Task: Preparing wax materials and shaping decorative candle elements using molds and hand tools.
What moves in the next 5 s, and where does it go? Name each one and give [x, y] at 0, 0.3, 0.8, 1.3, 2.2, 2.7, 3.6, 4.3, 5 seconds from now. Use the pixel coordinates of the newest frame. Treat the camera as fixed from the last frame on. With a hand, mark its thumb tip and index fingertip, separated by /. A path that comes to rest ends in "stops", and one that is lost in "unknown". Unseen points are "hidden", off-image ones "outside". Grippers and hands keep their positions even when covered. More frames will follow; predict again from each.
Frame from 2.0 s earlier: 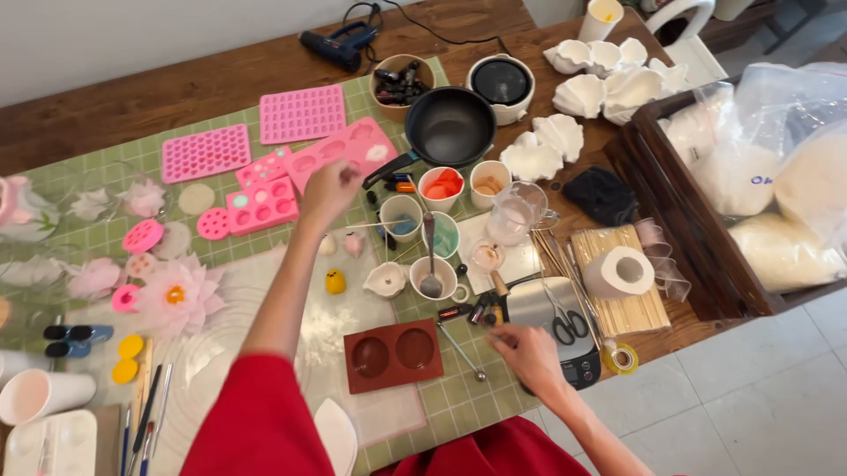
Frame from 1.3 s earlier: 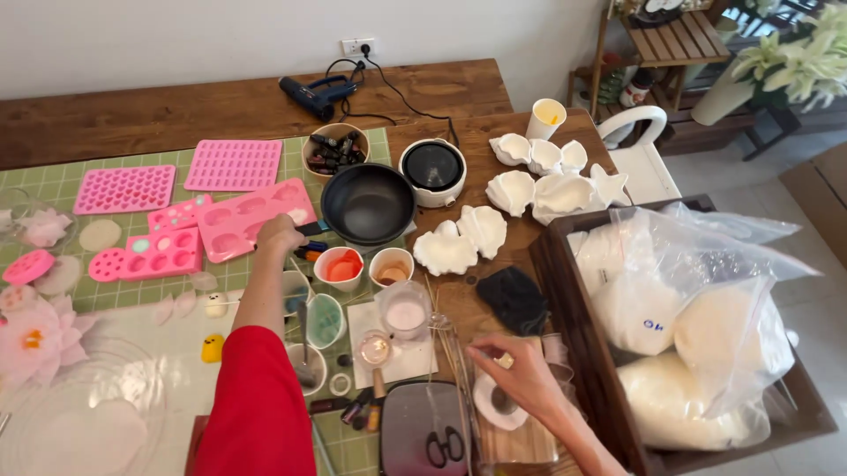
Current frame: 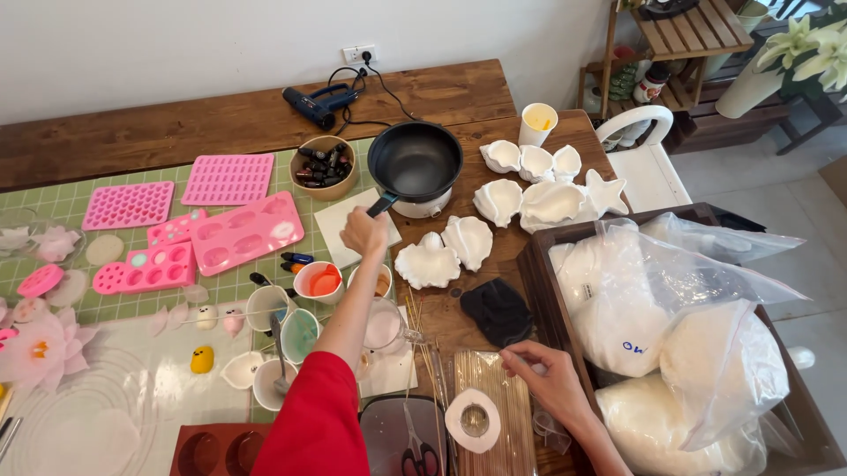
zip bag of cream wax pellets: [721, 360] [721, 360] [721, 360] [721, 360] [721, 360] [721, 360] [721, 360] [721, 360] [787, 343]
left hand: [381, 212]/[373, 213] [385, 224]/[380, 222] [300, 255]/[303, 242] [57, 343]/[67, 334] [226, 384]/[233, 377] [297, 401]/[248, 336] [290, 388]/[244, 348] [441, 347]/[434, 324] [546, 323]/[542, 309]
right hand: [507, 358]/[504, 354] [490, 356]/[487, 351] [488, 353]/[483, 346] [398, 358]/[397, 350] [319, 389]/[322, 383] [329, 397]/[332, 388] [326, 404]/[328, 394] [610, 386]/[630, 378] [843, 311]/[821, 324]

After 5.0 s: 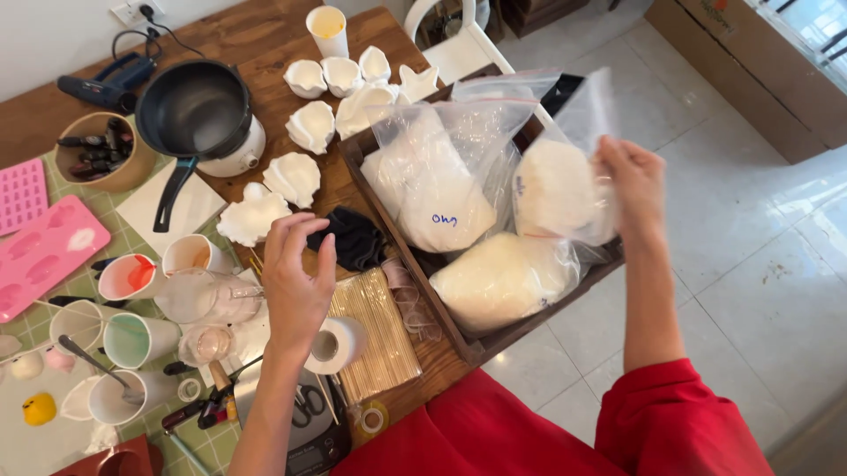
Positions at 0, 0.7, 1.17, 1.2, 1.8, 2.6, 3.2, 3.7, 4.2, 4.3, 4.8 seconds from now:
zip bag of fine white wax: [443, 196] [449, 206] [472, 234] [474, 235] [474, 234] [465, 238] [468, 214] [461, 211] [449, 184] [415, 189] [212, 211]
zip bag of cream wax pellets: [561, 185] [548, 212] [560, 220] stops
left hand: [329, 238]/[321, 226] [403, 149]/[398, 111] [473, 199]/[465, 203] [472, 201]/[464, 207] [471, 205]/[453, 214] [434, 240]/[420, 261] [362, 206]/[347, 226] [357, 194]/[361, 222] [357, 271]/[369, 216] [336, 278]/[367, 221] [136, 289]/[172, 252]
right hand: [602, 142]/[593, 160] [567, 152]/[562, 167] [500, 169]/[483, 187] [502, 169]/[485, 185] [477, 166]/[471, 184] [443, 224]/[449, 245] [550, 175]/[555, 202] [458, 232]/[454, 225] [486, 128]/[452, 130] [435, 116]/[399, 126] [187, 144]/[170, 100]

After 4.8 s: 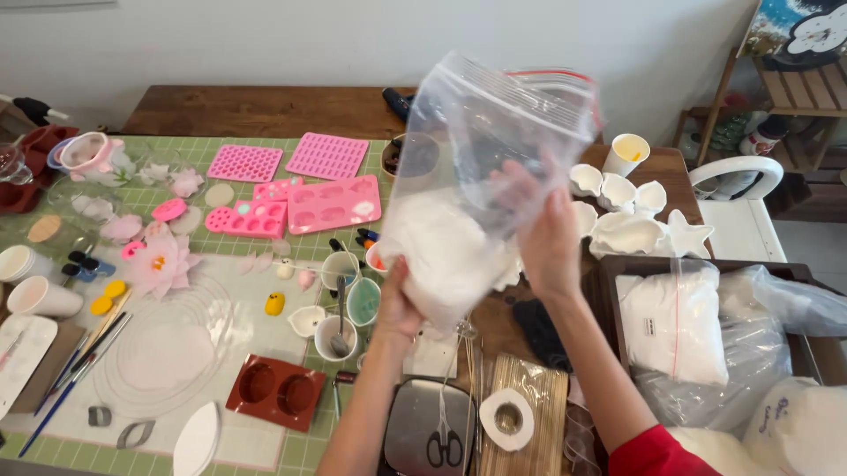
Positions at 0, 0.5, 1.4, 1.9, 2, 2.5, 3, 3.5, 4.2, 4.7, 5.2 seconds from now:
zip bag of fine white wax: [457, 225] [394, 183] [419, 180] [429, 177] [437, 185] [528, 257] [674, 359] [698, 345] [702, 354] [694, 358] [697, 367]
left hand: [400, 261]/[419, 242] [376, 197]/[342, 169] [396, 198]/[371, 163] [340, 229]/[370, 196] [358, 218]/[385, 195] [426, 238]/[431, 196] [604, 222]/[617, 228] [646, 230]/[651, 236] [658, 264]/[657, 252] [653, 278]/[663, 269] [655, 294]/[671, 283]
right hand: [555, 196]/[541, 153] [481, 172]/[472, 159] [473, 169]/[446, 168] [503, 124]/[480, 100] [522, 119]/[491, 92] [614, 211]/[564, 171] outside/[783, 271] outside outside [795, 337]/[796, 332] [769, 341]/[767, 339]

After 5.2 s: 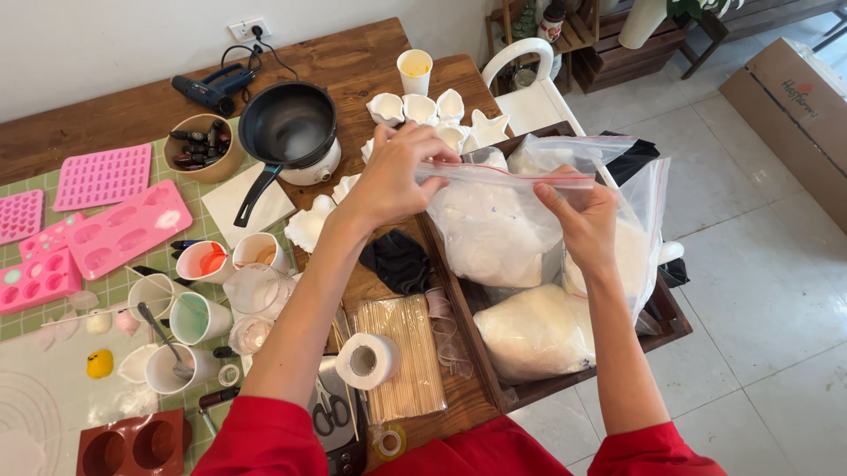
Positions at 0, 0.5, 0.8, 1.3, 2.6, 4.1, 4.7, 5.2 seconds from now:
zip bag of fine white wax: [495, 231] [493, 233] [494, 235] [490, 240] [475, 245] [488, 234] [499, 242] [495, 211]
zip bag of cream wax pellets: [625, 258] [625, 258] [625, 258] [625, 258] [625, 258] [625, 258] [581, 260] [587, 207]
left hand: [444, 183]/[450, 169] [442, 176]/[447, 179] [427, 180]/[432, 182] [444, 190]/[443, 191] [477, 209]/[470, 198] [497, 193]/[484, 195] [496, 196]/[484, 188] [536, 138]/[529, 138]
right hand: [537, 188]/[538, 188] [528, 190]/[528, 188] [525, 191]/[525, 190] [511, 200]/[512, 194] [490, 198]/[492, 198] [529, 176]/[509, 198] [590, 236]/[596, 257] [643, 163]/[626, 181]

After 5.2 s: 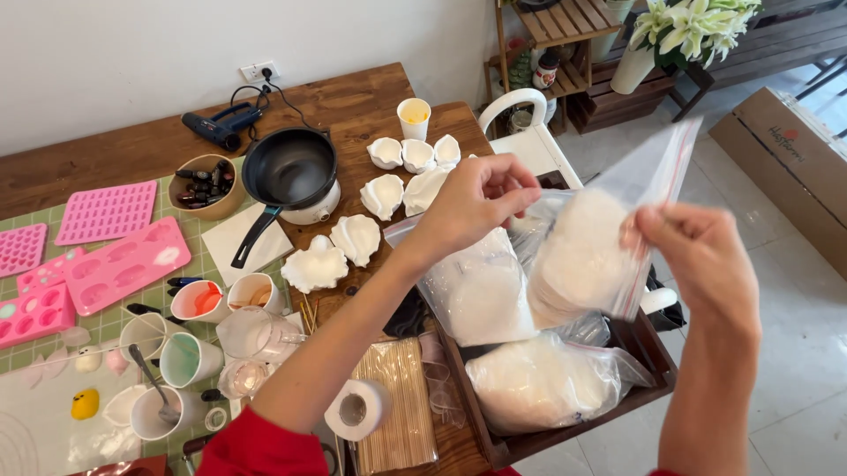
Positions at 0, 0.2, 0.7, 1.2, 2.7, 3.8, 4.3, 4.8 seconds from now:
zip bag of cream wax pellets: [586, 254] [534, 250] [467, 265] [451, 271] [299, 194] [265, 252] [264, 251] [276, 261]
left hand: [532, 198]/[526, 197] [540, 163]/[537, 188] [477, 155]/[464, 192] [434, 189]/[425, 217] [350, 248]/[276, 208] [243, 255]/[245, 251] [249, 250]/[250, 248] [259, 266]/[254, 243]
right hand: [638, 223]/[622, 238] [568, 162]/[556, 179] [479, 199]/[468, 211] [426, 206]/[434, 226] [308, 83]/[315, 118] [296, 238]/[289, 246] [303, 220]/[285, 231] [300, 222]/[296, 230]

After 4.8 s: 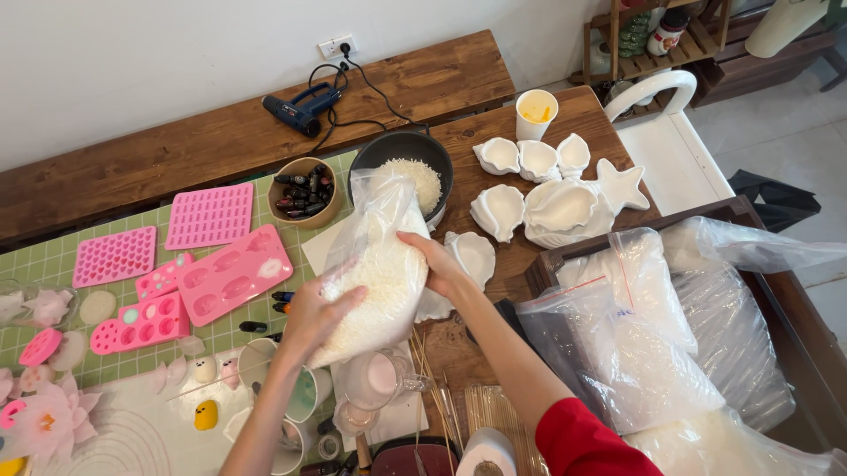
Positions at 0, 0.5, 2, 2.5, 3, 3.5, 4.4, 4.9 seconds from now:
zip bag of cream wax pellets: [375, 278] [379, 273] [420, 272] [668, 337] [635, 342] [627, 317] [625, 314] [619, 308]
left hand: [365, 294]/[354, 261] [366, 289]/[353, 259] [416, 298]/[398, 266] [622, 331]/[610, 317] [430, 237]/[430, 233] [369, 239]/[353, 242] [422, 233]/[422, 236] [422, 211]/[410, 226]
right hand: [400, 232]/[389, 237] [388, 188]/[388, 175] [464, 288]/[451, 283] [753, 323]/[768, 326] [640, 298]/[639, 289] [638, 277]/[636, 263] [632, 277]/[630, 263] [629, 282]/[626, 269]

